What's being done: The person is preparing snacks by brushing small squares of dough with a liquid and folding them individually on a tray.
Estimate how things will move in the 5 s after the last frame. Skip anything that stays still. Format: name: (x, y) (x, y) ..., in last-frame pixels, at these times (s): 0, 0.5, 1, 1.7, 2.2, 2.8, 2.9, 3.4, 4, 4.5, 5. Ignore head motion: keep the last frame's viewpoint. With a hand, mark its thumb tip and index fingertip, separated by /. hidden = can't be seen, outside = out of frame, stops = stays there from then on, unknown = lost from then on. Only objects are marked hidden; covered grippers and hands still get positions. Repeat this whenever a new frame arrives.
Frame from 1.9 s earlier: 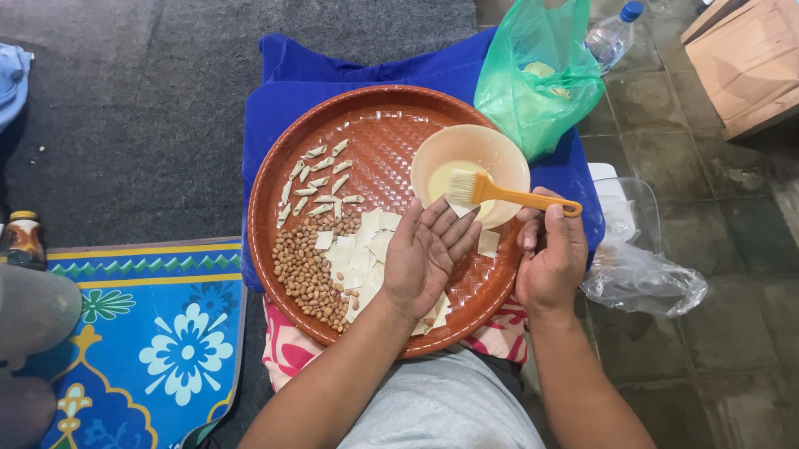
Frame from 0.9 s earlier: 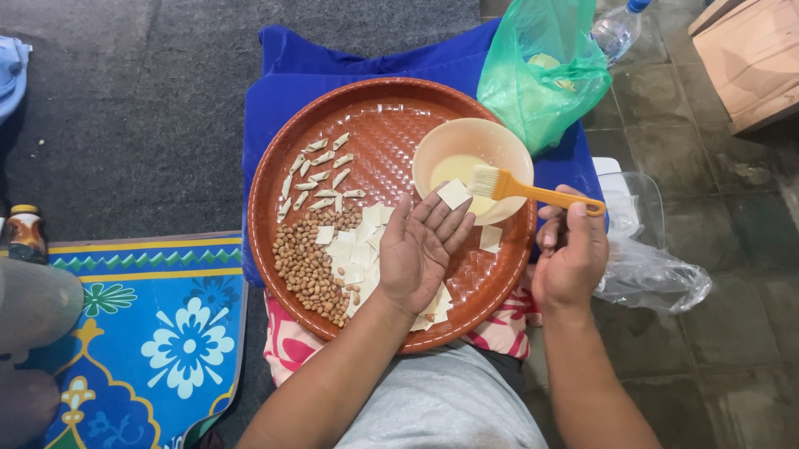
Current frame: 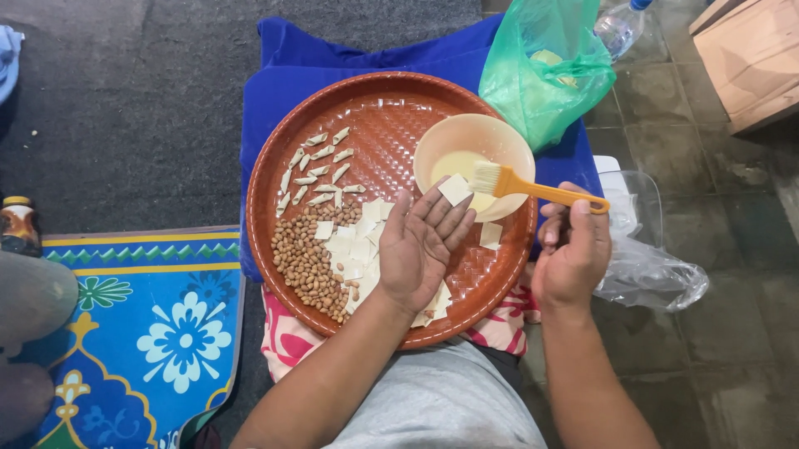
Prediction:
orange pastry brush: (539, 191) (552, 190) (531, 193) (558, 180) (574, 194) (567, 198) (566, 198) (573, 191) (563, 195) stops
small dough square: (456, 190) (460, 192) (466, 202) (469, 197) (471, 199) (474, 204) (474, 205) (482, 216) (476, 210) (484, 208) (474, 212)
left hand: (401, 195)/(448, 181) (403, 196)/(453, 183) (412, 199)/(462, 186) (411, 197)/(464, 186) (417, 195)/(465, 186) (420, 200)/(467, 192) (420, 201)/(468, 193) (421, 208)/(478, 202) (416, 205)/(472, 196) (429, 204)/(473, 195) (461, 223)/(461, 204)
right hand: (583, 204)/(568, 186) (600, 208)/(583, 188) (579, 205)/(562, 184) (605, 195)/(587, 175) (622, 201)/(599, 192) (615, 203)/(594, 191) (617, 203)/(593, 191) (620, 196)/(599, 178) (612, 204)/(592, 185) (605, 206)/(586, 188) (606, 209)/(588, 189)

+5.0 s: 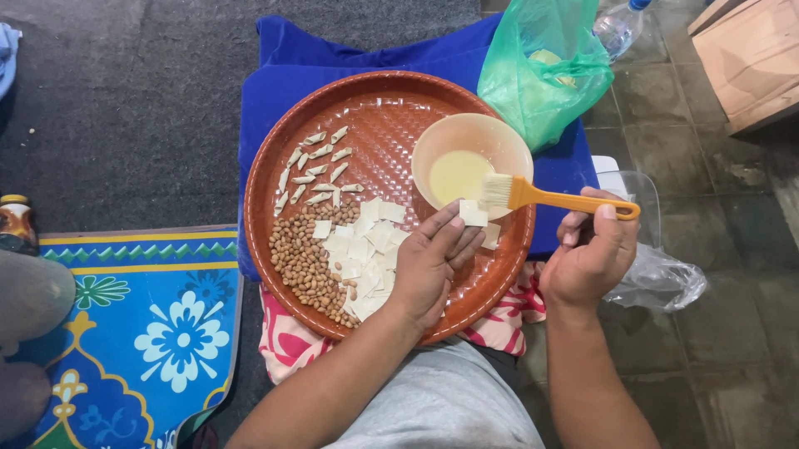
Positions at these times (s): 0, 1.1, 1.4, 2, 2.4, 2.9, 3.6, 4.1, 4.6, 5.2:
orange pastry brush: (559, 200) (558, 181) (556, 179) (551, 178) (541, 177) (541, 178) (527, 187) (543, 180) (563, 173) (542, 160)
small dough square: (473, 212) (477, 167) (479, 168) (473, 166) (469, 165) (470, 168) (457, 156) (446, 155) (456, 166) (468, 169)
left hand: (460, 223)/(460, 204) (461, 165)/(453, 123) (461, 167)/(450, 127) (458, 165)/(445, 131) (459, 166)/(447, 130) (458, 166)/(446, 134) (444, 155)/(432, 122) (428, 152)/(420, 136) (441, 165)/(430, 147) (451, 164)/(440, 151)
right hand: (606, 209)/(588, 190) (598, 185)/(580, 175) (590, 184)/(575, 174) (589, 183)/(572, 172) (577, 180)/(561, 171) (577, 180)/(564, 170) (547, 201)/(537, 187) (577, 187)/(563, 176) (606, 181)/(589, 167) (583, 169)/(566, 155)

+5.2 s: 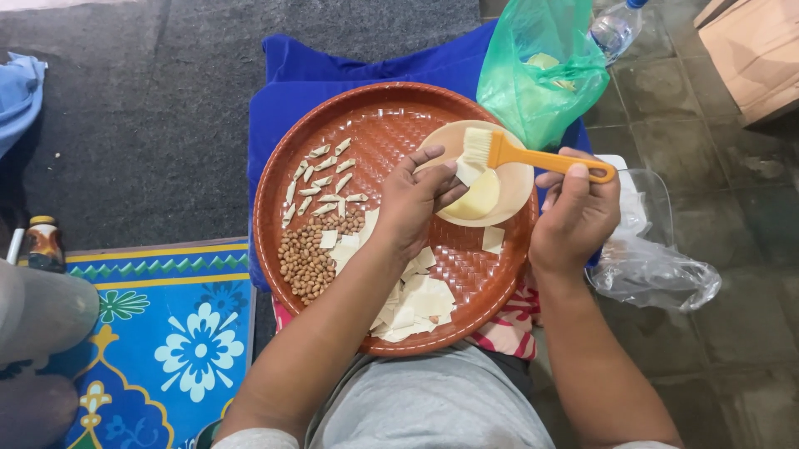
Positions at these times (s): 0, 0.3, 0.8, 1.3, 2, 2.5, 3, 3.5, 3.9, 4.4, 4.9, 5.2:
orange pastry brush: (538, 158) (552, 188) (541, 171) (564, 173) (550, 169) (528, 182) (519, 177) stops
small dough square: (468, 171) (462, 162) (462, 168) (465, 165) (460, 178) (351, 221) (337, 237) (330, 246) (330, 244) (395, 244) (435, 246) (433, 254)
peanut: hidden hidden hidden hidden hidden hidden hidden hidden hidden (419, 250) (453, 237) (447, 243)
left hand: (451, 167)/(440, 154) (444, 161)/(433, 151) (457, 164)/(444, 147) (446, 164)/(434, 152) (444, 176)/(432, 162) (334, 223)/(336, 210) (331, 238)/(327, 224) (315, 240)/(317, 228) (306, 245)/(315, 228) (376, 249)/(379, 225) (415, 262)/(421, 235) (422, 275)/(423, 241)
right hand: (580, 166)/(563, 153) (593, 200)/(579, 185) (588, 171)/(572, 163) (609, 173)/(591, 166) (591, 166)/(574, 159) (554, 178)/(546, 169) (475, 224)/(470, 220) (365, 295)/(363, 287) (367, 288)/(366, 282) (432, 249)/(426, 240) (460, 241)/(454, 231) (453, 245)/(449, 235)

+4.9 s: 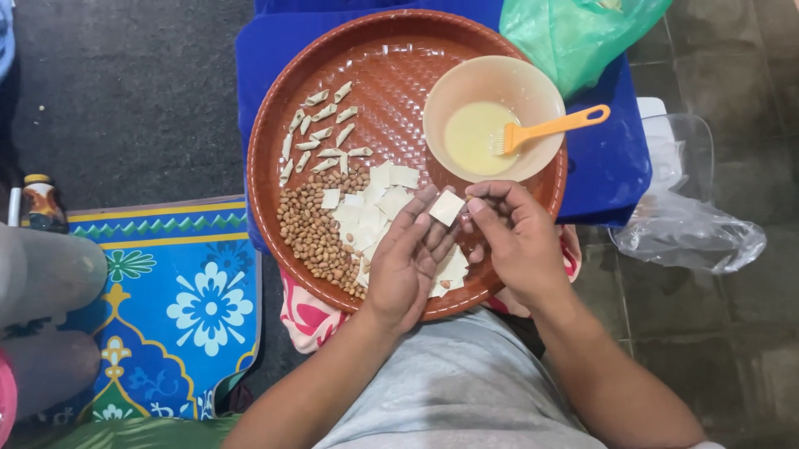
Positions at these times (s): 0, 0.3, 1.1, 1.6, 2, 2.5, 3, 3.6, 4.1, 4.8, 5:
small dough square: (447, 208) (445, 217) (435, 219) (441, 214) (442, 215) (442, 214) (439, 211) (442, 224) (449, 230) (446, 230) (442, 226)
peanut: (468, 198) (461, 205) (442, 231) (442, 232) (440, 231) hidden hidden hidden hidden hidden hidden
left hand: (424, 225)/(432, 195) (433, 241)/(434, 203) (436, 244)/(426, 205) (439, 239)/(428, 206) (438, 241)/(424, 209) (439, 237)/(422, 209) (434, 234)/(419, 209) (430, 236)/(418, 216) (440, 243)/(433, 223) (445, 248)/(443, 229) (438, 247)/(435, 230)
right hand: (475, 203)/(469, 192) (467, 208)/(464, 197) (448, 230)/(444, 224) (447, 230)/(447, 225) (446, 230)/(446, 224) (451, 231)/(447, 231) (449, 240)/(440, 230) (463, 230)/(456, 201) (462, 224)/(455, 214) (468, 220)/(461, 200) (450, 245)/(446, 235)

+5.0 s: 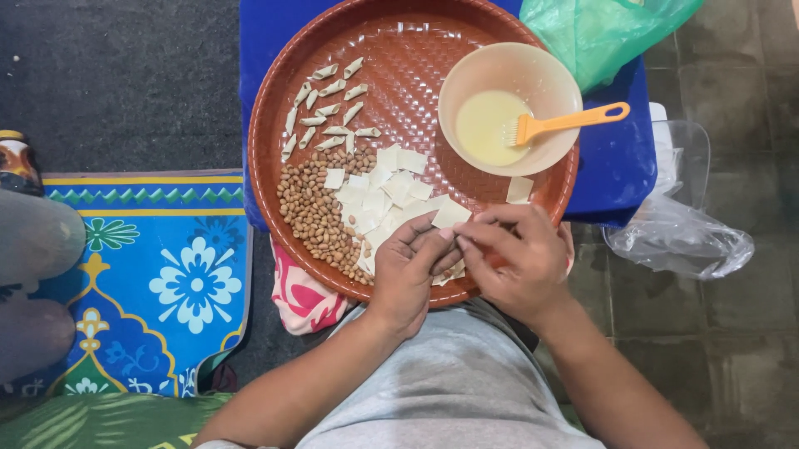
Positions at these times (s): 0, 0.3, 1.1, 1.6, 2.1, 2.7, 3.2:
right hand: (462, 235)/(459, 226) (458, 233)/(457, 228) (466, 228)/(461, 225) (465, 227)/(457, 224) (462, 236)/(462, 229) (463, 246)/(458, 247) (465, 243)/(461, 240)

